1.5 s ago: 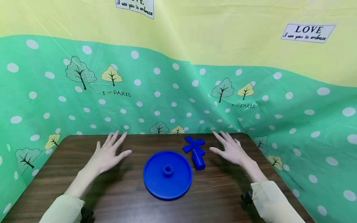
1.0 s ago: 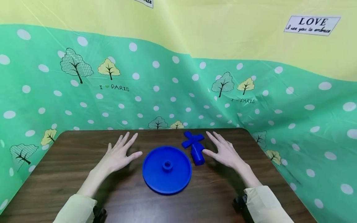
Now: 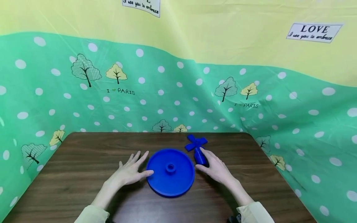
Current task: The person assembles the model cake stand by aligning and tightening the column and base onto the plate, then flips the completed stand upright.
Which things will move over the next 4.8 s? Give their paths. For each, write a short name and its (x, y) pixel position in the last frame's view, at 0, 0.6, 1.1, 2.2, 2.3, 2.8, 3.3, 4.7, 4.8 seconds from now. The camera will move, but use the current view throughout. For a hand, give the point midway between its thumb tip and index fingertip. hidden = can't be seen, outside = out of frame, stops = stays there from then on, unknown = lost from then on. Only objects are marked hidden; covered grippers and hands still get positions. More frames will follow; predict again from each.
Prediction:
blue round plate: (170, 172) (170, 172) (170, 172) (170, 172) (171, 172) (171, 178) hidden hidden (172, 183)
blue cylindrical column: (200, 157) (199, 157) (200, 155) (203, 154) (203, 154) (204, 155) (206, 157) (188, 160) (187, 160)
left hand: (155, 162) (156, 169) (156, 170) (156, 172) (156, 173) (156, 177) unknown
right hand: (205, 157) (205, 158) (207, 157) (209, 156) (209, 157) (210, 158) (211, 159) (195, 160) (194, 160)

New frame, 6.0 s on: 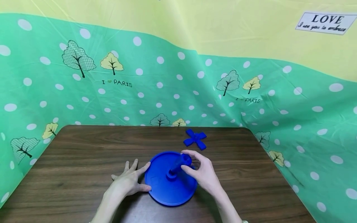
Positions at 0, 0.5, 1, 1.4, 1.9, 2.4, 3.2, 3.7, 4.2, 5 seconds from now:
blue cylindrical column: (181, 164) (178, 164) (177, 165) (174, 167) stops
right hand: (187, 160) (181, 161) stops

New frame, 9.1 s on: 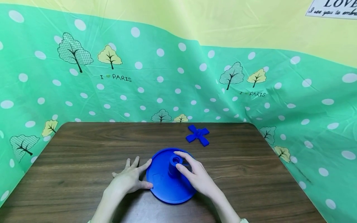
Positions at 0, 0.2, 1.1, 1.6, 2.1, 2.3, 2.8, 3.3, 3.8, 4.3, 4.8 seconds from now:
right hand: (180, 159) (180, 159) (180, 159) (179, 159) (179, 160) (180, 158) (180, 160) (179, 160) (178, 160) (179, 160) (193, 143)

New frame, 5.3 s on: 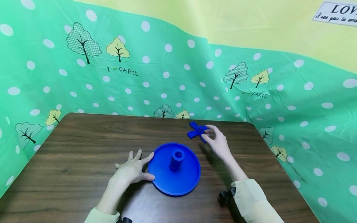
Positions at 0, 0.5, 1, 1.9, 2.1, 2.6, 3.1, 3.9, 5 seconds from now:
blue cross-shaped base: (199, 131) (199, 131) (198, 131) (200, 128) (199, 128) (200, 124) (199, 128) (184, 137) (179, 150)
right hand: (210, 130) (212, 132) (209, 137) (211, 130) (212, 128) (213, 125) (215, 130) (203, 142) (197, 154)

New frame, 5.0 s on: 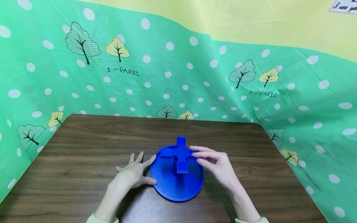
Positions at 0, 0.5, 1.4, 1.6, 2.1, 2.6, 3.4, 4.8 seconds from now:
right hand: (200, 158) (201, 159) (206, 149) (202, 150) (201, 157) (205, 151) (204, 157) (206, 156)

